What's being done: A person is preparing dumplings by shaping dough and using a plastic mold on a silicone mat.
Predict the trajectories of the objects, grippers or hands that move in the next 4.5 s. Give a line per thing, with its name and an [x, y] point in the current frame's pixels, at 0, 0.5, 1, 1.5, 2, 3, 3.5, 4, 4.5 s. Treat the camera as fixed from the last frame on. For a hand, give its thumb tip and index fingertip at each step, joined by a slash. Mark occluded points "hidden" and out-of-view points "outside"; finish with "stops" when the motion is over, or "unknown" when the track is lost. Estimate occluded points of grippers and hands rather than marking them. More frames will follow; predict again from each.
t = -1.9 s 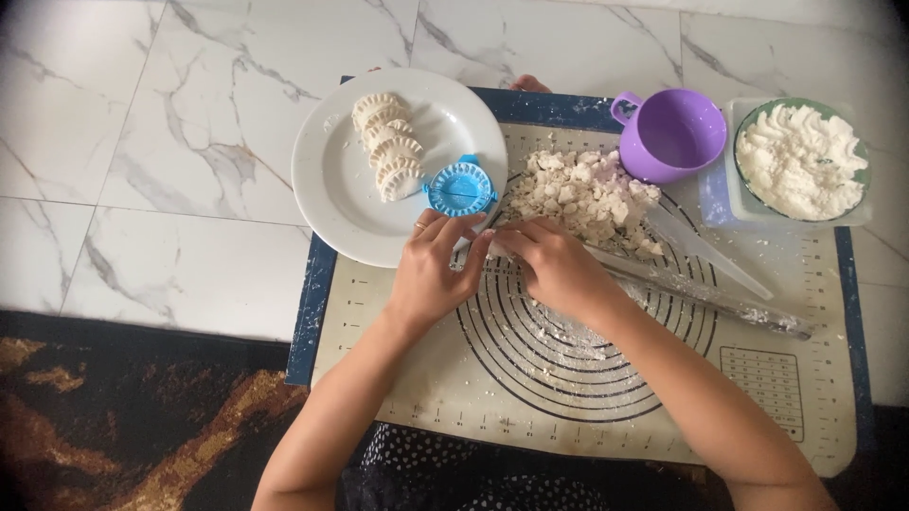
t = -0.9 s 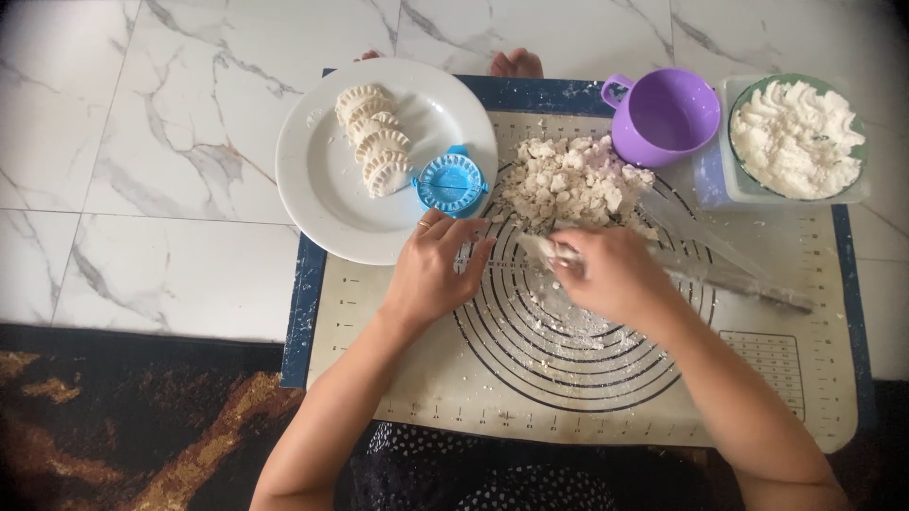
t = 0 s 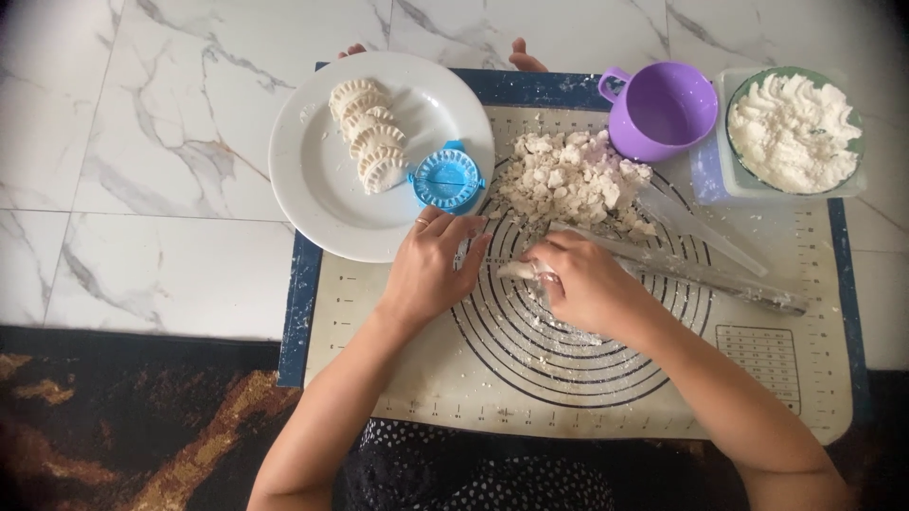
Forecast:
small piece of white dough: [525, 271] [540, 262] [536, 273] [523, 268] [516, 258] [528, 267] [515, 258] [515, 240] [517, 245]
left hand: [484, 234]/[483, 220] [491, 240]/[488, 227] [508, 273]/[507, 263] [535, 303]/[509, 262] [514, 259]/[506, 253] [531, 303]/[507, 245] [512, 266]/[506, 244] [506, 240]/[502, 238] [507, 259]/[501, 244]
right hand: [553, 272]/[533, 259] [564, 269]/[545, 249] [568, 291]/[529, 260] [545, 272]/[529, 253] [543, 264]/[526, 253] [555, 274]/[522, 235] [541, 260]/[513, 234] [546, 246]/[512, 222] [549, 259]/[515, 228]

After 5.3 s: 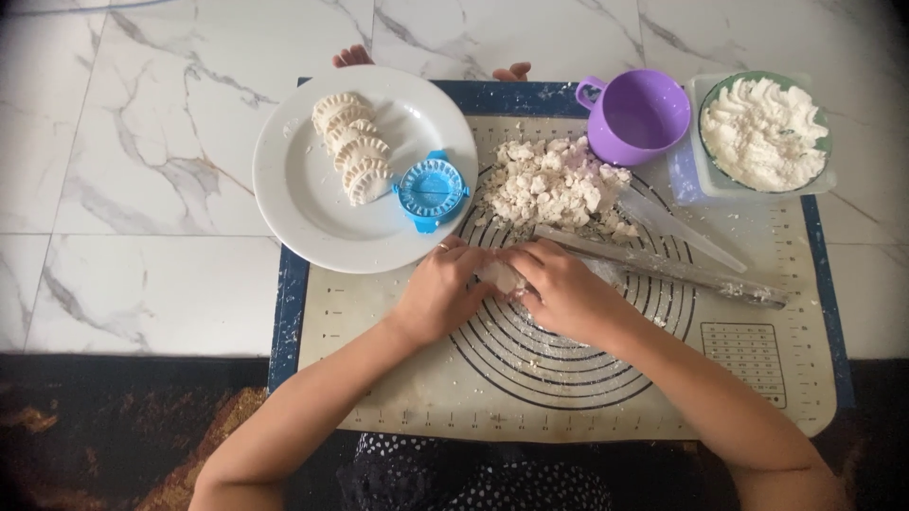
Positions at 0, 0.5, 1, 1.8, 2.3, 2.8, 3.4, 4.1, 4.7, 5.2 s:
small piece of white dough: [501, 275] [499, 260] [501, 257] [499, 270] [499, 260] [500, 245] stops
left hand: [499, 290]/[491, 261] [492, 260]/[489, 256] [492, 262]/[491, 251] [496, 293]/[491, 249] [493, 267]/[491, 249] [487, 253]/[485, 240] stops
right hand: [522, 287]/[502, 256] [524, 259]/[499, 249] [529, 257]/[509, 246] [523, 280]/[510, 256] [526, 264]/[502, 247] [525, 270]/[518, 208] [560, 229]/[525, 191] [537, 243]/[533, 239] [549, 229]/[532, 197] [535, 249]/[533, 190]

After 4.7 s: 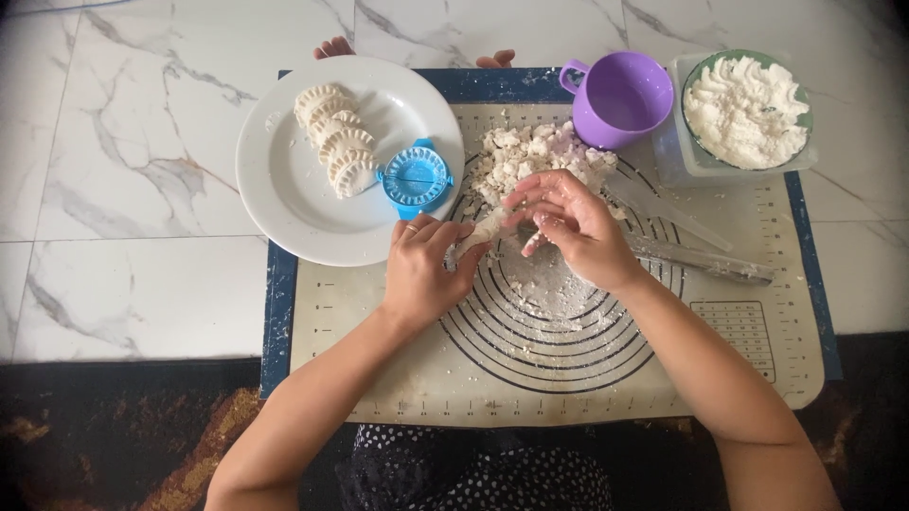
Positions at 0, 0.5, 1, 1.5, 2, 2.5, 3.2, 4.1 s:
small piece of white dough: [486, 229] [489, 228] [489, 227] [487, 229] [487, 246] [485, 253] [484, 252] [479, 237]
left hand: [481, 244]/[471, 229] [481, 244]/[472, 230] [480, 243]/[471, 229] [479, 241]/[470, 228] [487, 252]/[485, 241] [485, 257]/[477, 248] [479, 265]/[475, 240] [473, 234]/[468, 239]
right hand: [538, 217]/[519, 186] [524, 238]/[520, 179] [540, 216]/[519, 178] [550, 217]/[521, 176] [526, 236]/[487, 190] [514, 255]/[477, 185] [514, 257]/[495, 239] [513, 239]/[489, 230]

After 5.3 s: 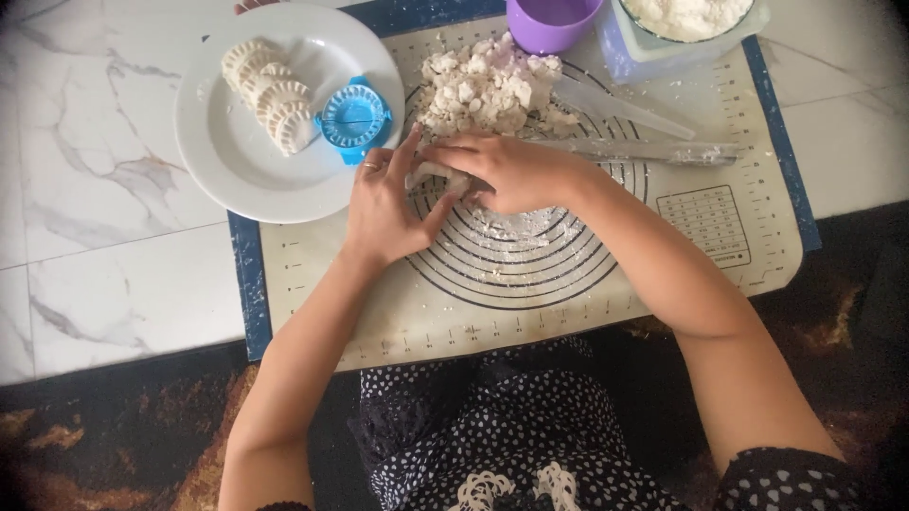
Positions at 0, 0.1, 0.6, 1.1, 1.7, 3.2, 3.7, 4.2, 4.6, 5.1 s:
small piece of white dough: [440, 176] [439, 177] [418, 178] [419, 168] [416, 184] [447, 175] stops
left hand: [449, 197]/[416, 127] [454, 195]/[419, 132] [444, 185]/[420, 136] [441, 176]/[415, 135] [435, 191]/[415, 148] [422, 188]/[423, 179] [427, 198]/[429, 184] [431, 199]/[428, 181] [433, 200]/[430, 181] [449, 203]/[433, 171]
right hand: [478, 190]/[432, 161] [479, 183]/[433, 160] [467, 168]/[427, 155] [458, 157]/[421, 147] [454, 198]/[433, 171] [465, 164]/[429, 111] [465, 175]/[419, 122] [459, 172]/[414, 125] [465, 132]/[432, 108] [453, 123]/[434, 84]

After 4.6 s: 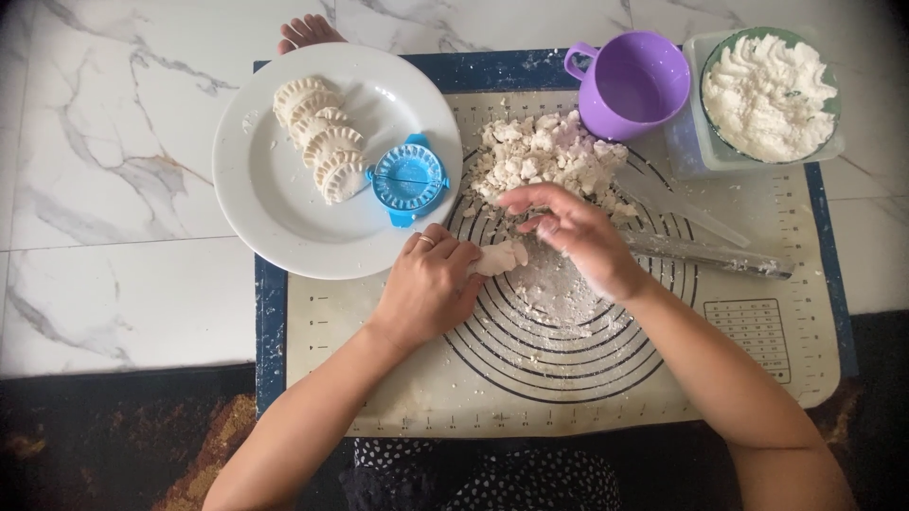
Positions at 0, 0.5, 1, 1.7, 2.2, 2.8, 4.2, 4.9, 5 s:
small piece of white dough: [498, 257] [498, 259] [495, 259] [484, 238] [488, 253] [488, 249] [489, 266] [488, 259] [485, 257]
left hand: [477, 273]/[476, 254] [495, 283]/[482, 245] [496, 275]/[478, 249] [477, 243]/[461, 232] [500, 275]/[478, 245] [487, 259]/[481, 246] [493, 289]/[480, 246] [483, 259]/[477, 253] [479, 254]/[473, 252]
right hand: [536, 227]/[499, 192] [525, 217]/[510, 173] [524, 219]/[513, 175] [544, 295]/[524, 296] [535, 259]/[519, 258] [524, 240]/[492, 233] [520, 279]/[498, 244] [518, 260]/[497, 251] [521, 259]/[497, 248]

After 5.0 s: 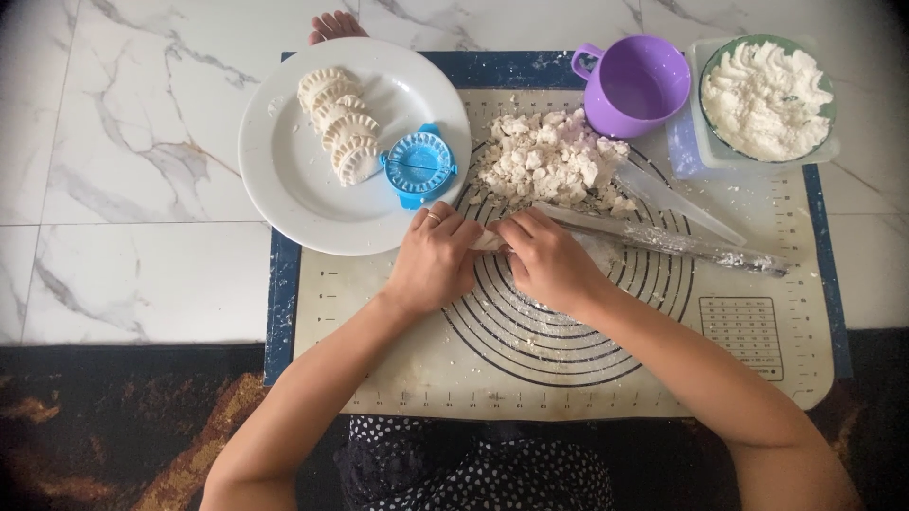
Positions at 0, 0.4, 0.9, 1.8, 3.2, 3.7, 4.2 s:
left hand: [482, 238]/[476, 236] [478, 238]/[477, 227] [478, 241]/[472, 230] [510, 284]/[477, 244] [484, 234]/[476, 234] [499, 256]/[479, 233] [484, 267]/[477, 230]
right hand: [520, 243]/[499, 232] [516, 243]/[501, 228] [536, 258]/[505, 232] [525, 264]/[499, 237] [521, 229]/[487, 217] [519, 252]/[497, 236] [511, 261]/[496, 231]

